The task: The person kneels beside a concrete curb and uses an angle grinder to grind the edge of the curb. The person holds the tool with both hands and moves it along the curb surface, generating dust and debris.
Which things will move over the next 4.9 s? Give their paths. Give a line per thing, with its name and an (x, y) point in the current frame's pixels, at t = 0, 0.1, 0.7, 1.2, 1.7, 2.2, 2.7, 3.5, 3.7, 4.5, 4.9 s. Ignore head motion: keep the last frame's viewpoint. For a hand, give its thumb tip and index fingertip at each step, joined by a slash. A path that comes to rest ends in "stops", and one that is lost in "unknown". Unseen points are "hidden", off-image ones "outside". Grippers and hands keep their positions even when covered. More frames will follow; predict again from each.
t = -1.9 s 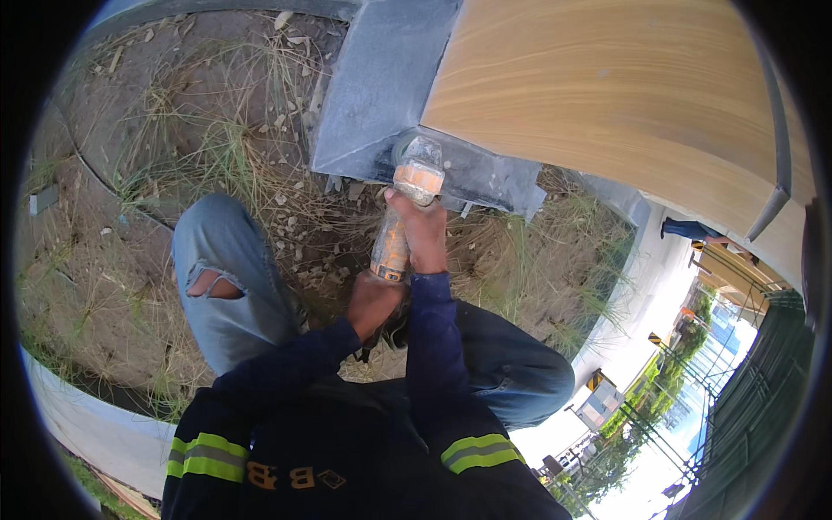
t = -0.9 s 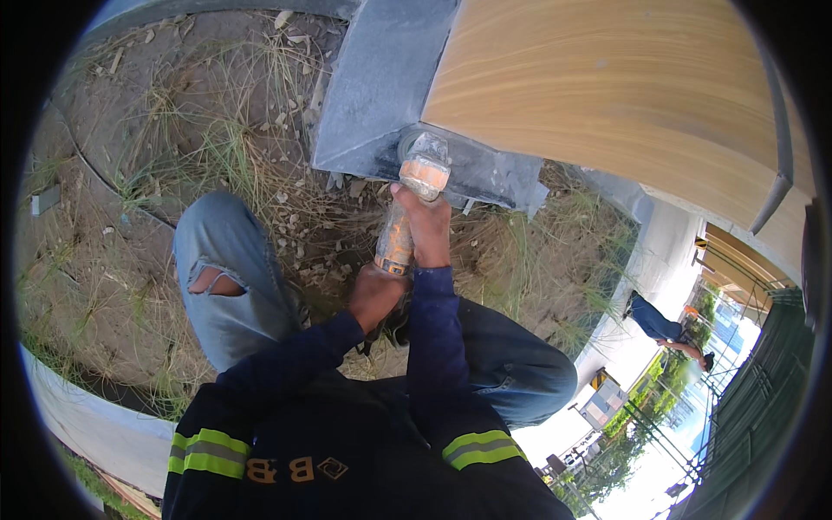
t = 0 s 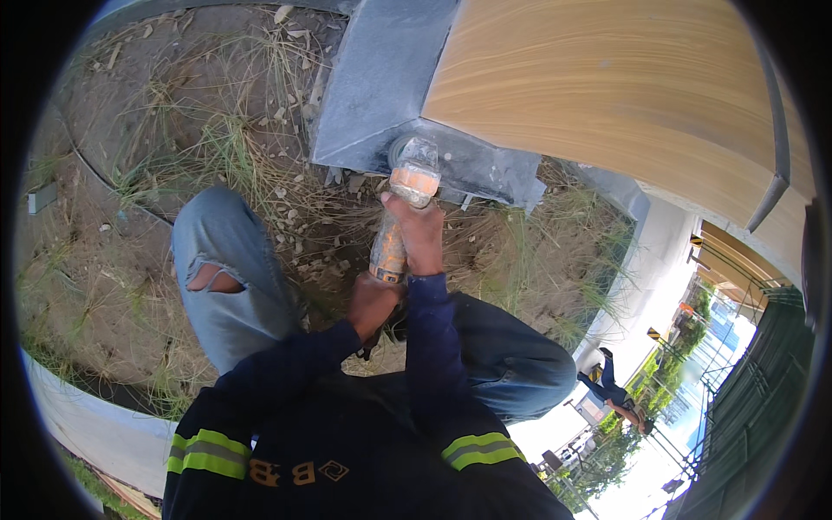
orange and grey angle grinder: (408, 200) (403, 202) (411, 199) (403, 207) (390, 215) (394, 207) (400, 222) (390, 226) (394, 212) (398, 223) (388, 233)
left hand: (402, 287)/(398, 283) (402, 285)/(398, 280) (406, 286)/(400, 283) (403, 289)/(399, 287) (399, 292)/(396, 290) (399, 285)/(395, 281) (402, 300)/(397, 293) (398, 302)/(394, 296) (398, 297)/(393, 290) (399, 306)/(395, 299) (401, 314)/(398, 307)
right hand: (388, 196)/(394, 188) (381, 198)/(386, 189) (387, 195)/(394, 188) (381, 204)/(389, 195) (369, 211)/(378, 200) (372, 208)/(381, 198) (378, 218)/(391, 208) (369, 221)/(379, 211) (372, 212)/(381, 203) (374, 220)/(385, 211) (365, 230)/(377, 218)

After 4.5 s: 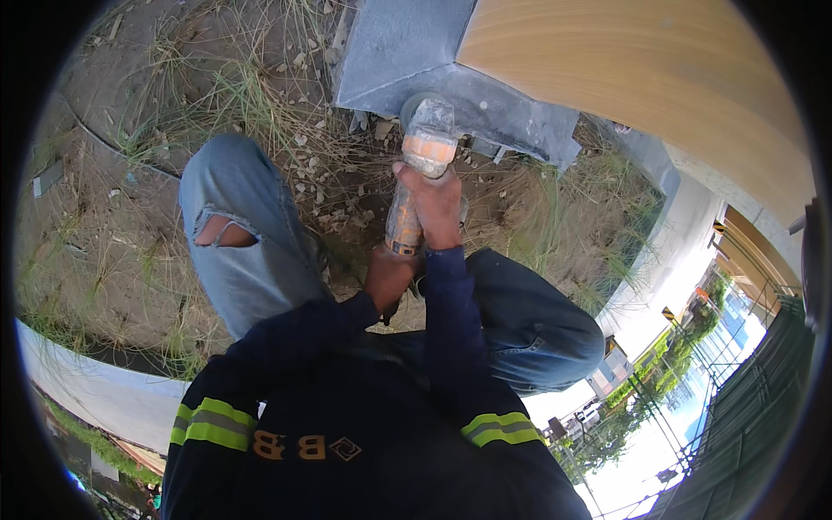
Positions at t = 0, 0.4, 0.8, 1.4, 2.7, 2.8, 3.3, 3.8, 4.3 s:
orange and grey angle grinder: (424, 172) (414, 182) (406, 179) (419, 166) (437, 147) (430, 157) (433, 161) (430, 165) (414, 161)
left hand: (422, 260)/(418, 253) (425, 269)/(421, 261) (422, 264)/(418, 259) (426, 260)/(422, 251) (433, 233)/(428, 232) (429, 243)/(423, 241) (427, 247)/(422, 243) (429, 251)/(425, 245) (420, 251)/(413, 246)
right hand: (399, 167)/(410, 158) (389, 177)/(401, 166) (383, 176)/(394, 165) (389, 166)/(403, 154) (413, 141)/(420, 132) (406, 152)/(415, 142) (409, 155)/(418, 147) (407, 157)/(415, 148) (391, 158)/(402, 150)

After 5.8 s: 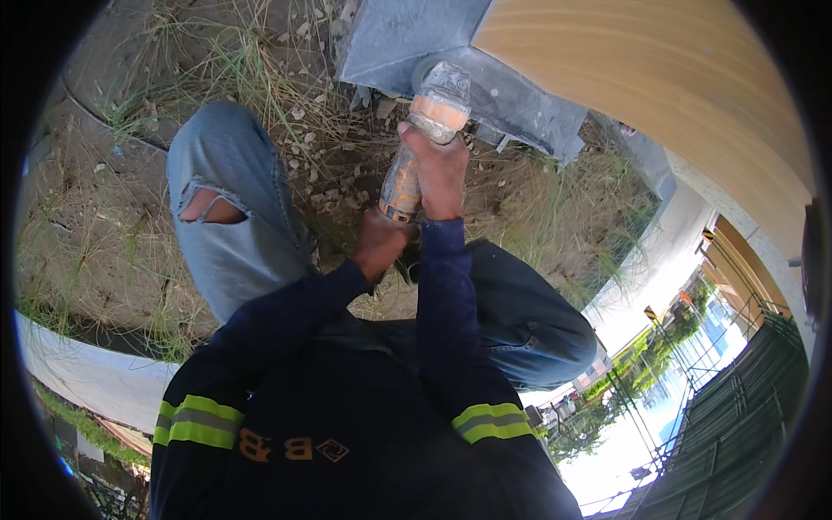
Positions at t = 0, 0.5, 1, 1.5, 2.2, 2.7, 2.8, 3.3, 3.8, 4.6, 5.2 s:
orange and grey angle grinder: (430, 136) (434, 135) (432, 134) (433, 145) (419, 155) (429, 171) (430, 176) (415, 178) (414, 178) (412, 165) (424, 167)
left hand: (419, 222)/(414, 214) (419, 224)/(415, 213) (417, 223)/(412, 214) (418, 227)/(409, 219) (413, 244)/(407, 229) (416, 251)/(409, 237) (417, 252)/(408, 242) (407, 257)/(403, 249) (406, 258)/(400, 249) (406, 245)/(397, 241) (416, 247)/(408, 242)
right hand: (406, 126)/(418, 116) (411, 123)/(422, 116) (408, 126)/(418, 119) (407, 134)/(418, 126) (394, 149)/(409, 139) (404, 159)/(416, 151) (405, 164)/(419, 156) (394, 167)/(409, 158) (391, 167)/(408, 160) (388, 157)/(404, 148) (399, 158)/(412, 148)

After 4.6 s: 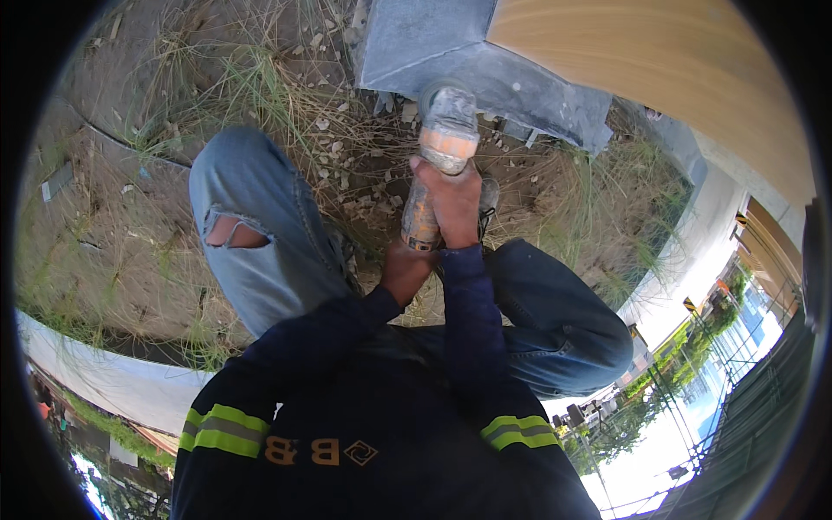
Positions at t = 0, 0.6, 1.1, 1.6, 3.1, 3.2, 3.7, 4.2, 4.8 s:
orange and grey angle grinder: (443, 168) (455, 169) (446, 165) (445, 171) (418, 177) (417, 176) (431, 170) (435, 160) (450, 163)
left hand: (443, 249)/(433, 245) (453, 251)/(445, 246) (448, 247)/(442, 245) (447, 250)/(440, 244) (429, 260)/(424, 255) (428, 259)/(422, 256) (431, 258)/(425, 254) (437, 250)/(433, 240) (443, 246)/(437, 241)
right hand: (418, 161)/(434, 151) (429, 161)/(442, 151) (421, 159)/(434, 149) (417, 165)/(433, 153) (410, 175)/(427, 165) (405, 175)/(422, 166) (418, 165)/(435, 155) (418, 155)/(435, 148) (428, 152)/(442, 145)

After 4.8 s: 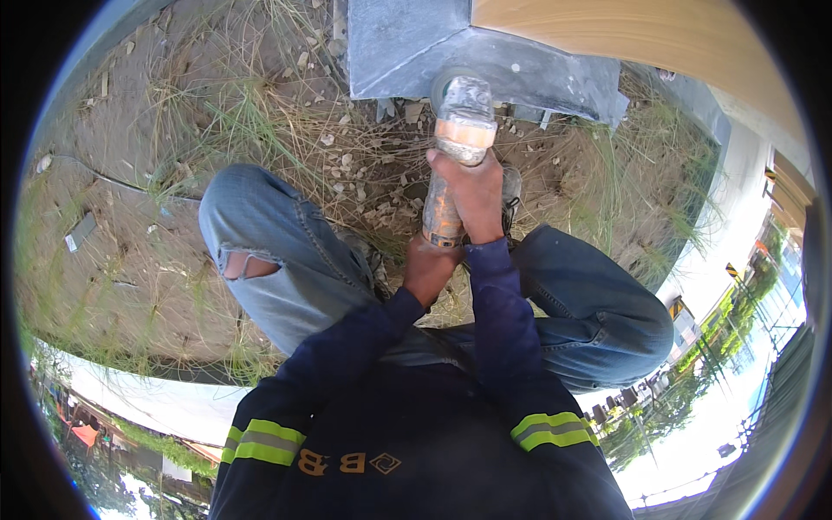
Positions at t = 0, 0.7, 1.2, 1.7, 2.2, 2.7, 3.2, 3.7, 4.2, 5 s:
orange and grey angle grinder: (460, 159) (460, 138) (458, 138) (453, 137) (436, 148) (442, 155) (423, 161) (447, 159) (446, 164) (448, 167)
left hand: (466, 245)/(460, 240) (465, 238)/(460, 223) (464, 236)/(459, 221) (461, 231)/(457, 221) (457, 243)/(452, 229) (462, 239)/(454, 233) (455, 250)/(449, 244) (463, 244)/(455, 242) stops
right hand: (433, 152)/(449, 142) (433, 137)/(447, 126) (431, 134)/(444, 125) (426, 134)/(439, 123) (412, 146)/(426, 133) (418, 152)/(432, 138) (397, 164)/(414, 145) (420, 158)/(432, 144) (418, 164)/(431, 151) (421, 164)/(436, 151)

